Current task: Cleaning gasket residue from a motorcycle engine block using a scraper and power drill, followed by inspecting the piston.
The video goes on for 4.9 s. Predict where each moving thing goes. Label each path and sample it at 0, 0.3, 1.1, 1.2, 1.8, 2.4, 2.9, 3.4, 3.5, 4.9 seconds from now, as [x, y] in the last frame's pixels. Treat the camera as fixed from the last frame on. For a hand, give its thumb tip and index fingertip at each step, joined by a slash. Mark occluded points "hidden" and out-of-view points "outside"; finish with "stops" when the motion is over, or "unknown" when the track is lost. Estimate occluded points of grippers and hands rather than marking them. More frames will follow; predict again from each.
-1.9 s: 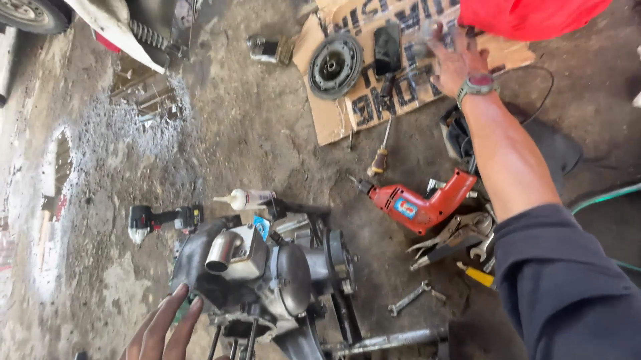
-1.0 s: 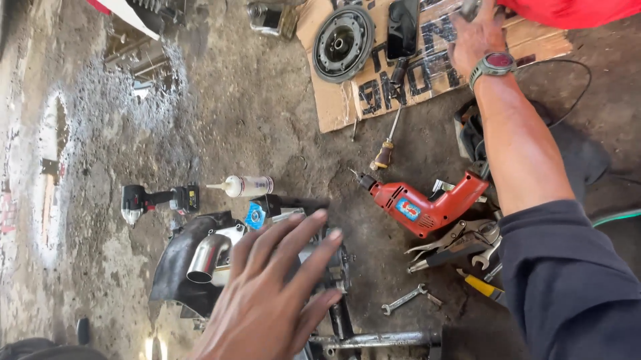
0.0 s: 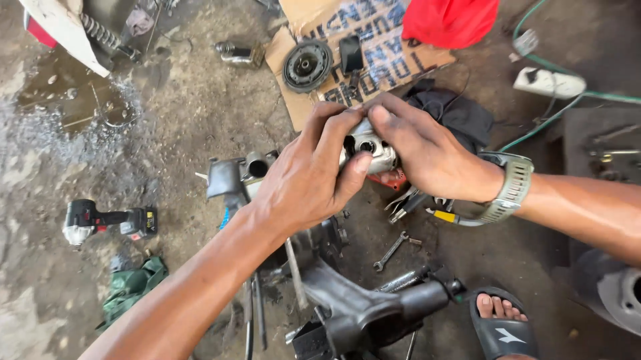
silver metal piston: [369, 146] [303, 248] outside outside outside outside outside outside outside outside
left hand: [367, 159]/[359, 118] [259, 233]/[282, 208] outside/[242, 342] outside/[261, 357] outside outside outside outside outside outside
right hand: [375, 113]/[363, 134] [294, 269]/[295, 202] outside outside/[276, 344] outside outside outside outside outside outside

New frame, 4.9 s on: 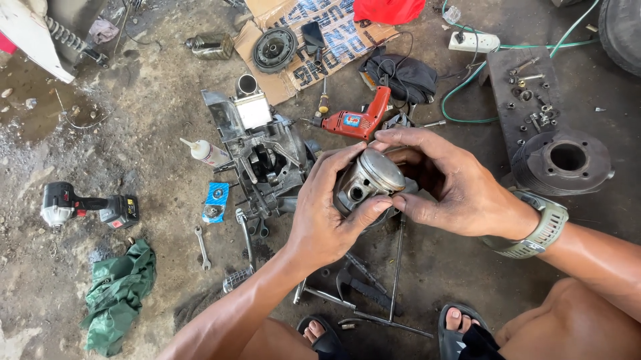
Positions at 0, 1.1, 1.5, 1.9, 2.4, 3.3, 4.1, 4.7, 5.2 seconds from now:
silver metal piston: [368, 181] [370, 191] [367, 193] [372, 200] [372, 204] [376, 216] [382, 211] stops
left hand: [386, 202]/[363, 148] [368, 212]/[367, 147] [346, 195]/[363, 153] [348, 184]/[386, 172] [367, 190]/[378, 181] [385, 237]/[368, 187] [395, 232]/[377, 180] [393, 231]/[376, 182] [391, 229]/[373, 179]
right hand: [396, 203]/[383, 139] [381, 220]/[390, 146] [391, 209]/[390, 141] [408, 180]/[377, 162] [403, 188]/[373, 167] [402, 230]/[374, 183] [408, 224]/[385, 174] stops

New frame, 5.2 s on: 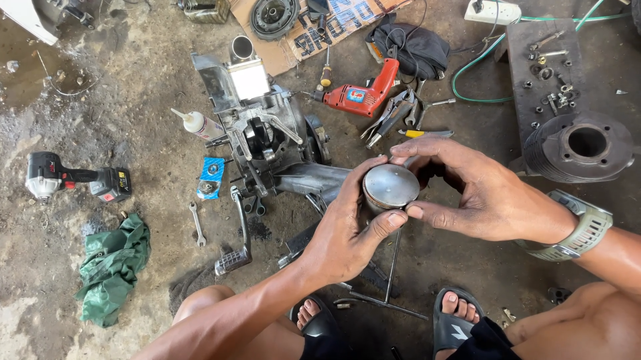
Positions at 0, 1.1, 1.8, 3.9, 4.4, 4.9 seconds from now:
silver metal piston: [389, 191] [391, 196] [392, 201] [411, 198] [361, 205] [375, 182]
left hand: [401, 215]/[383, 158] [400, 219]/[386, 169] [402, 223]/[388, 172] [411, 225]/[410, 183] [349, 242]/[368, 165] [379, 216]/[367, 158]
right hand: [418, 212]/[397, 151] [415, 216]/[391, 168] [419, 221]/[397, 169] [442, 207]/[418, 158] unknown

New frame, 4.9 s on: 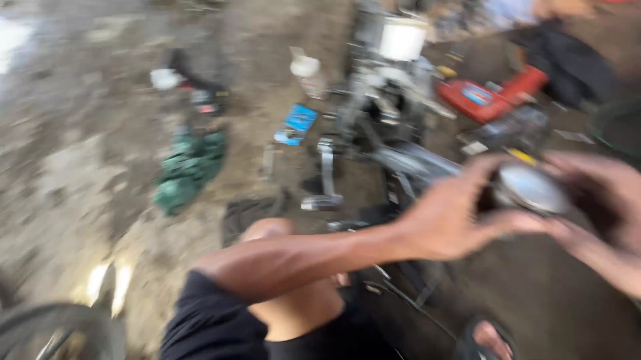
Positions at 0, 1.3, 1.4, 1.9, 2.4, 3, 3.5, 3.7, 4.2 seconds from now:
silver metal piston: [528, 193] [569, 205] [568, 207] [553, 222] [568, 238] outside outside outside outside
left hand: [535, 227]/[527, 166] [561, 243]/[548, 175] [559, 239]/[543, 175] [524, 187]/[518, 223] [534, 205]/[529, 198] [548, 203]/[557, 198] [564, 210]/[573, 206] [561, 207]/[569, 202] [561, 211]/[567, 206]
right hand: [551, 230]/[555, 162] [562, 244]/[574, 172] [563, 244]/[575, 169] [567, 229]/[545, 181] [565, 260]/[560, 195] outside outside outside outside

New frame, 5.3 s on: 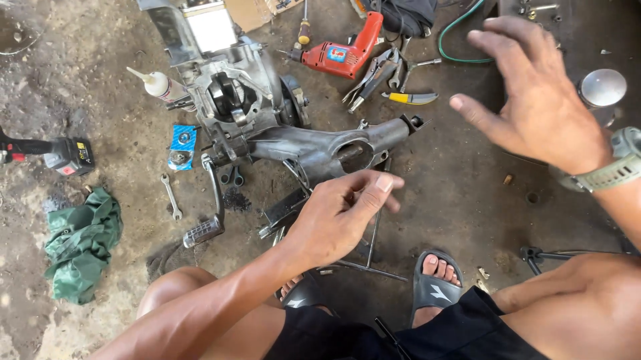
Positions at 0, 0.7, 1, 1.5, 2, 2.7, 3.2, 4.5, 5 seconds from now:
left hand: [386, 181]/[401, 195] [261, 141]/[282, 120] [167, 130]/[196, 104] [34, 126]/[77, 110] [22, 120]/[64, 117] [28, 104]/[65, 111] [124, 90]/[131, 89] [173, 110]/[186, 118] [184, 93]/[190, 97]
right hand: [457, 101]/[478, 34] [426, 90]/[429, 55] [408, 104]/[407, 65] [373, 114]/[367, 76] [355, 120]/[348, 85] [342, 122]/[332, 92] [340, 122]/[327, 94] [341, 152]/[329, 126] [341, 155]/[331, 128]

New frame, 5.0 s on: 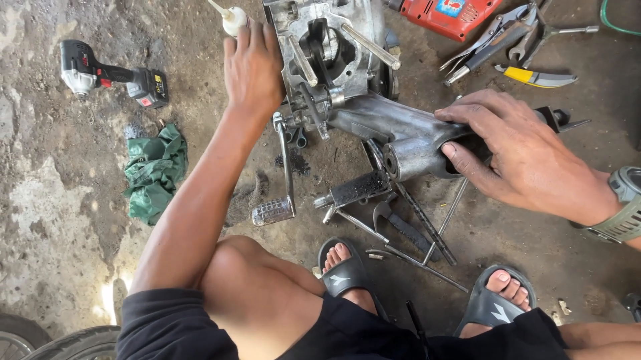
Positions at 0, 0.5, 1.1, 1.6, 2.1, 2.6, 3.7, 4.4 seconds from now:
left hand: [264, 40]/[269, 45] [261, 35]/[267, 59] [259, 68]/[256, 51] [268, 37]/[269, 44] [269, 45]/[271, 40] [271, 52]/[272, 39] [266, 62]/[271, 46] [266, 58]/[271, 46]
right hand: [448, 153]/[442, 116] [437, 153]/[431, 116] [470, 116]/[469, 75] [605, 51]/[602, 13] [365, 84]/[327, 31] [363, 112]/[333, 89] [375, 80]/[327, 35] [363, 77]/[314, 29]

